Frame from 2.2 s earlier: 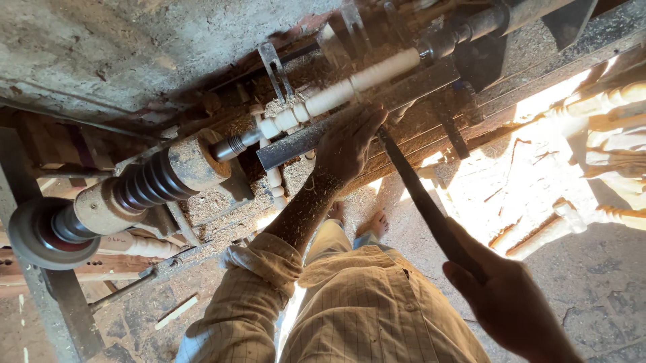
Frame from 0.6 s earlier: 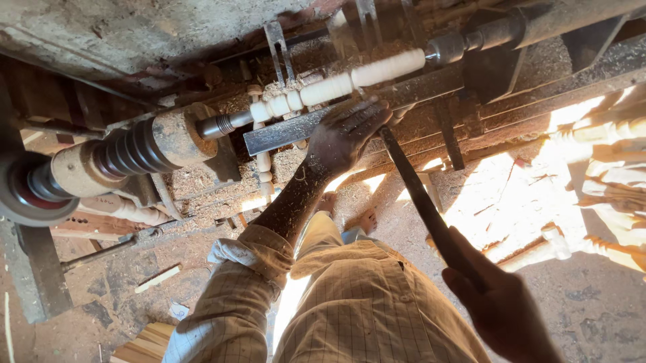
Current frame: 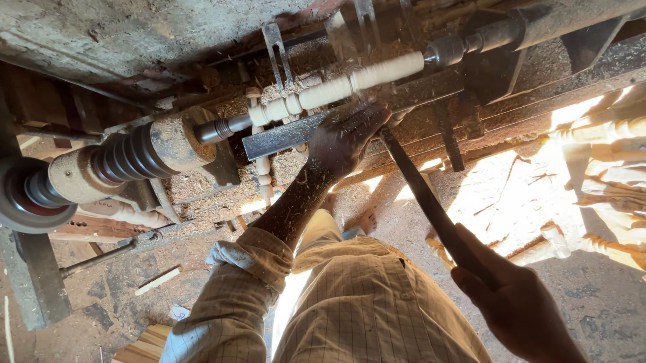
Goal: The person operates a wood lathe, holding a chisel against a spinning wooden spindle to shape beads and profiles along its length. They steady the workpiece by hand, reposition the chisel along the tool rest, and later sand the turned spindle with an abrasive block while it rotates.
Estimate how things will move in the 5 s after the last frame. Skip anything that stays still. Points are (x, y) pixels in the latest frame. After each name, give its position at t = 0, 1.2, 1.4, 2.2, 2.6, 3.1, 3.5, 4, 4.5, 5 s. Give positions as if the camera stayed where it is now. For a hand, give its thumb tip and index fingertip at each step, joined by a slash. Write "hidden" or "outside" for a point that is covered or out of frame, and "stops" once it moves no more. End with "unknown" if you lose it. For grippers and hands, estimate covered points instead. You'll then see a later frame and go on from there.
long dark metal chisel: (424, 197) (387, 209) (386, 211) (383, 208) (383, 207) (375, 207) (378, 204) (376, 212) (398, 205) (424, 184)
left hand: (379, 129)/(388, 114) (359, 136)/(374, 118) (356, 135)/(373, 118) (359, 136)/(375, 117) (361, 137)/(372, 119) (356, 135)/(373, 115) (359, 129)/(373, 113) (354, 138)/(370, 123) (362, 133)/(371, 119) (370, 134)/(369, 115)
right hand: (450, 268)/(461, 228) (394, 295)/(412, 251) (394, 294)/(413, 249) (387, 295)/(406, 253) (391, 299)/(409, 256) (373, 290)/(398, 247) (377, 288)/(398, 244) (374, 302)/(401, 255) (416, 291)/(428, 241) (479, 255)/(474, 220)

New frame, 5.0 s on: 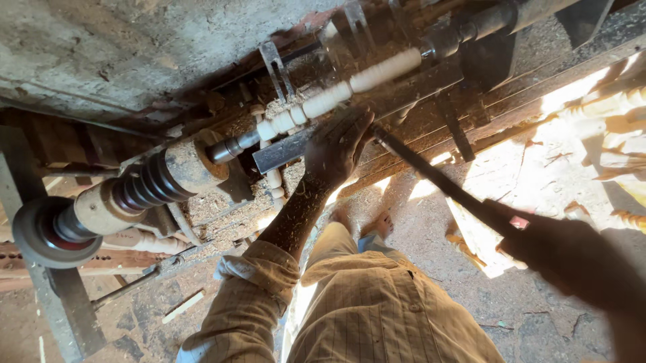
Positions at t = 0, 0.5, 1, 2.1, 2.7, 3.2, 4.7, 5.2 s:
long dark metal chisel: (436, 177) (393, 211) (417, 195) (402, 206) (468, 145) (432, 185) (424, 197) (400, 214)
left hand: (376, 135)/(372, 116) (361, 136)/(377, 119) (371, 128)/(382, 116) (366, 131)/(381, 118) (383, 129)/(376, 116) (368, 135)/(375, 124) (365, 139)/(380, 121) (380, 134)/(386, 118)
right hand: (503, 242)/(492, 208) (403, 294)/(425, 255) (458, 292)/(470, 239) (429, 299)/(447, 257) (540, 220)/(527, 179) (513, 275)/(505, 229) (471, 295)/(487, 251) (405, 305)/(434, 260)

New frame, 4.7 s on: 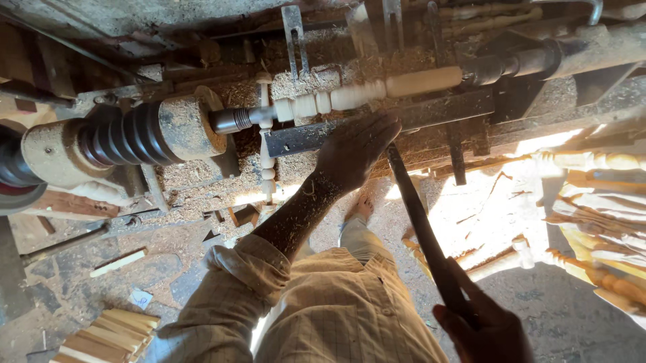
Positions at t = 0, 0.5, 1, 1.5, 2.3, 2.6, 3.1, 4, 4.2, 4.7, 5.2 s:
long dark metal chisel: (417, 212) (393, 224) (448, 201) (470, 171) (428, 210) (431, 207) (437, 203) (401, 218) (387, 226) (377, 223) (376, 220)
left hand: (373, 140)/(396, 127) (392, 140)/(403, 126) (388, 135)/(408, 120) (402, 134)/(407, 116) (391, 140)/(408, 126) (393, 136)/(409, 126) (396, 137)/(408, 121) (380, 140)/(401, 128) (369, 147)/(397, 133) (380, 150)/(399, 128) (370, 140)/(396, 124)
right hand: (437, 310)/(458, 272) (379, 312)/(413, 273) (495, 302)/(497, 261) (546, 232)/(536, 206) (448, 301)/(459, 264) (461, 297)/(468, 258) (474, 292)/(480, 252) (404, 308)/(426, 261) (379, 317)/(405, 273) (358, 307)/(393, 269) (357, 303)/(391, 265)

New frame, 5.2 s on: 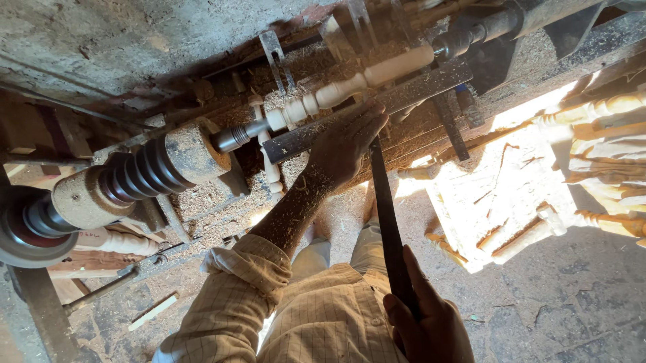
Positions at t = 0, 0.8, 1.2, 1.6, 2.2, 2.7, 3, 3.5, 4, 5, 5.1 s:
long dark metal chisel: (386, 209) (386, 208) (394, 207) (409, 195) (461, 151) (427, 184) (461, 148) (439, 176) (464, 150) (444, 178) (439, 186)
left hand: (364, 136)/(384, 115) (359, 129)/(382, 112) (360, 129)/(383, 112) (365, 127)/(385, 112) (388, 128)/(380, 105) (377, 130)/(388, 114) (384, 118)/(383, 105) (379, 124)/(381, 109) (382, 128)/(378, 109) (379, 124)/(380, 112) (386, 123)/(391, 116)
right hand: (383, 293)/(411, 251) (388, 291)/(409, 244) (405, 293)/(417, 245) (439, 288)/(440, 236) (543, 198)/(526, 171) (471, 274)/(471, 220) (547, 204)/(525, 167) (508, 260)/(499, 216) (556, 197)/(530, 162) (511, 243)/(498, 209) (507, 268)/(498, 226)

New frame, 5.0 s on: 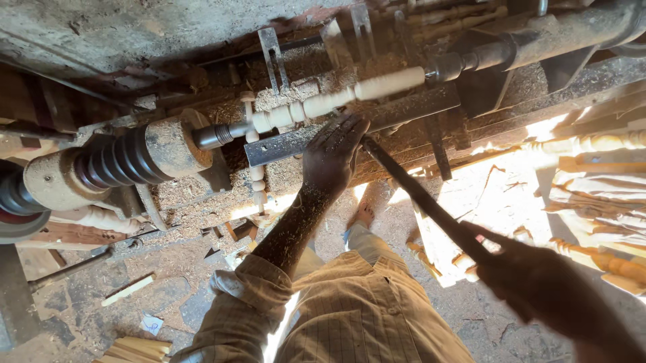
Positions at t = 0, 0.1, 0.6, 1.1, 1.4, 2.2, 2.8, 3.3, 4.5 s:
long dark metal chisel: (422, 198) (416, 204) (449, 176) (440, 178) (434, 181) (459, 173) (463, 160) (466, 157) (457, 188)
left hand: (366, 137)/(368, 125) (373, 137)/(378, 131) (393, 134)/(395, 118) (385, 129)/(392, 116) (379, 129)/(387, 112) (401, 130)/(404, 111) (401, 129)/(397, 111) (397, 127)/(393, 109) (411, 126)/(423, 109)
right hand: (478, 268)/(471, 233) (471, 291)/(469, 249) (518, 250)/(514, 215) (501, 253)/(495, 219) (485, 257)/(482, 221) (520, 243)/(514, 206) (535, 216)/(522, 189) (538, 200)/(522, 172) (500, 259)/(507, 228)

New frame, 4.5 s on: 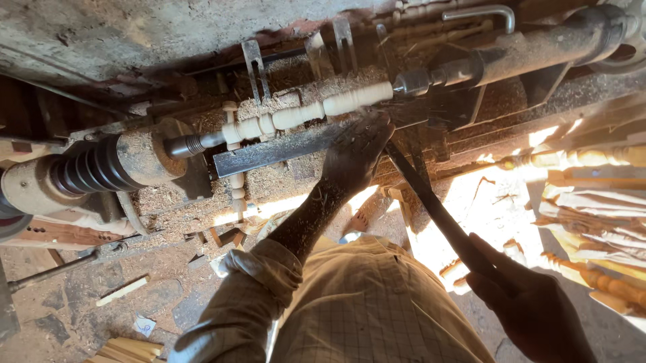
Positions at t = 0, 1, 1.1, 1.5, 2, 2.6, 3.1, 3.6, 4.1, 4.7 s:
long dark metal chisel: (430, 202) (379, 213) (382, 216) (417, 216) (472, 187) (403, 217) (411, 221) (473, 168) (410, 216) (385, 221)
left hand: (387, 139)/(397, 122) (396, 143)/(407, 123) (395, 141)/(406, 123) (398, 140)/(409, 129) (406, 139)/(409, 118) (379, 145)/(398, 130) (396, 146)/(400, 142) (400, 134)/(405, 120) (385, 146)/(395, 136) (397, 141)/(408, 125)
right hand: (469, 276)/(479, 243) (359, 283)/(392, 260) (359, 280)/(394, 258) (411, 297)/(441, 261) (531, 252)/(527, 215) (406, 301)/(430, 270) (414, 304)/(441, 261) (530, 232)/(525, 205) (427, 306)/(446, 270) (360, 293)/(399, 266)

